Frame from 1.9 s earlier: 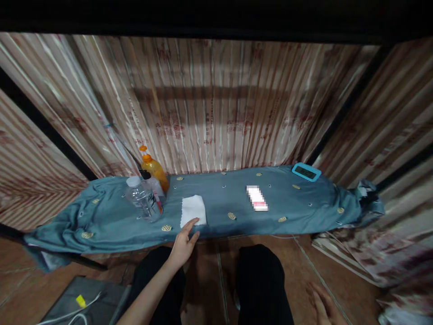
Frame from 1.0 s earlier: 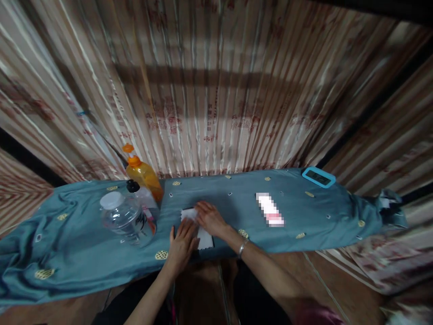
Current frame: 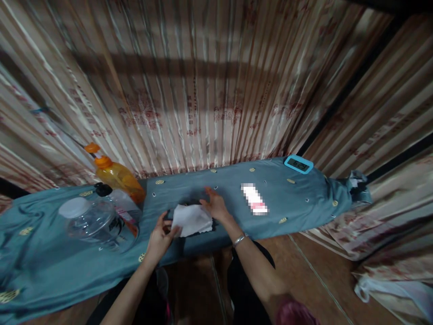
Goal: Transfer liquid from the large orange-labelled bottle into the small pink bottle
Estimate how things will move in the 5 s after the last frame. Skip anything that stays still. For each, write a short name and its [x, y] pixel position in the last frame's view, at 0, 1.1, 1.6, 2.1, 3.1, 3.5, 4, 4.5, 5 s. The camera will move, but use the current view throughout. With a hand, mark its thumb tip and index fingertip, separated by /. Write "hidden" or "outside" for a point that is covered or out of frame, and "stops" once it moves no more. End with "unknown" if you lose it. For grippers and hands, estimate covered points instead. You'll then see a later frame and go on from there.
smartphone: [254, 199] [286, 182] [293, 187] stops
large orange-labelled bottle: [103, 226] [103, 226] [103, 226] [103, 226] [103, 226] [103, 226] [103, 226] [106, 228] [113, 225]
white bottle cap: [74, 208] [74, 208] [74, 208] [74, 208] [74, 208] [74, 208] [74, 208] [81, 209] [86, 210]
left hand: [179, 225]/[173, 215] [172, 211]/[167, 207] [177, 213]/[167, 207] [184, 211]/[173, 194] [176, 229]/[180, 214] [190, 232]/[184, 215] [156, 258]/[149, 240] [132, 220]/[91, 220] [131, 223]/[103, 221]
right hand: [197, 197]/[200, 189] [282, 186]/[288, 182] [258, 188]/[263, 181] [193, 211]/[194, 207] [194, 210]/[195, 201] [194, 224]/[193, 212] [195, 222]/[194, 210] [76, 224]/[85, 207] [89, 225]/[93, 210]

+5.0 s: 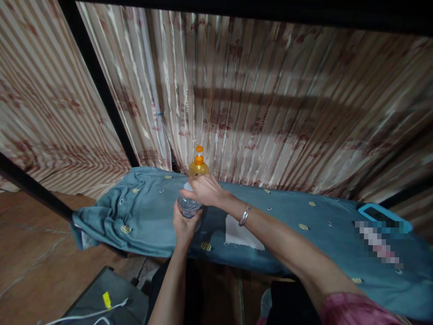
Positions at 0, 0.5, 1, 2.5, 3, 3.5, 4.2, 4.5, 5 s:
white bottle cap: [188, 187] [188, 190] [188, 188] [306, 240] stops
small pink bottle: [201, 194] [201, 194] [201, 194] [201, 194] [201, 194] [201, 194] [203, 193] [216, 196] [242, 213]
black bottle cap: [198, 178] [198, 178] [198, 178] [198, 178] [198, 178] [198, 178] [198, 177] [226, 178] [253, 199]

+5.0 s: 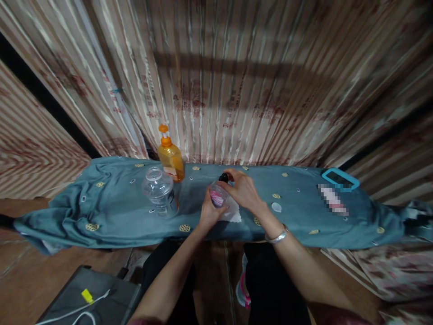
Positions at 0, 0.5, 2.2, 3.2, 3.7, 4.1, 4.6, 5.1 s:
small pink bottle: [219, 193] [220, 195] [196, 187] [214, 191] [219, 196] [213, 190] [219, 191] [218, 195]
black bottle cap: [225, 178] [226, 180] [198, 171] [224, 184] [243, 186] [255, 187] [255, 200] [261, 200]
left hand: [227, 206]/[211, 185] [226, 207]/[216, 192] [203, 195]/[191, 182] [214, 201]/[208, 183] [218, 206]/[214, 187] [217, 202]/[206, 185] [224, 205]/[214, 189] [215, 214]/[201, 196]
right hand: [215, 182]/[218, 175] [216, 183]/[219, 180] [191, 177]/[191, 170] [229, 186]/[218, 189] [239, 196]/[229, 195] [247, 195]/[247, 186] [249, 206]/[250, 197] [236, 222]/[236, 210]

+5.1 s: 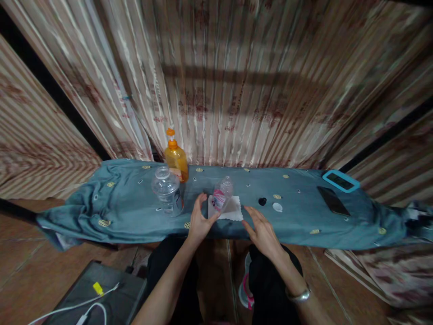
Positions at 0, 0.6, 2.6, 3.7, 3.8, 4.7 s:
large orange-labelled bottle: [168, 191] [167, 189] [257, 233] [260, 233] [260, 233] [267, 234]
left hand: [218, 213]/[204, 195] [178, 193]/[160, 187] [229, 203]/[220, 184] [230, 205]/[222, 184] [230, 205]/[221, 184] [233, 204]/[225, 183]
right hand: [238, 221]/[238, 209] [221, 273]/[213, 257] [278, 253]/[259, 247] [284, 260]/[273, 253] [285, 263]/[275, 257] [291, 268]/[283, 255]

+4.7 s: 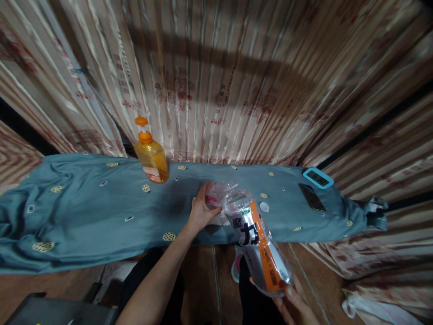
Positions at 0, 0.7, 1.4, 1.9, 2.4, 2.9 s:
right hand: [282, 279]/[272, 262] [282, 285]/[274, 261] [280, 281]/[274, 257] [280, 282]/[271, 255] [280, 280]/[275, 260] [285, 278]/[281, 256]

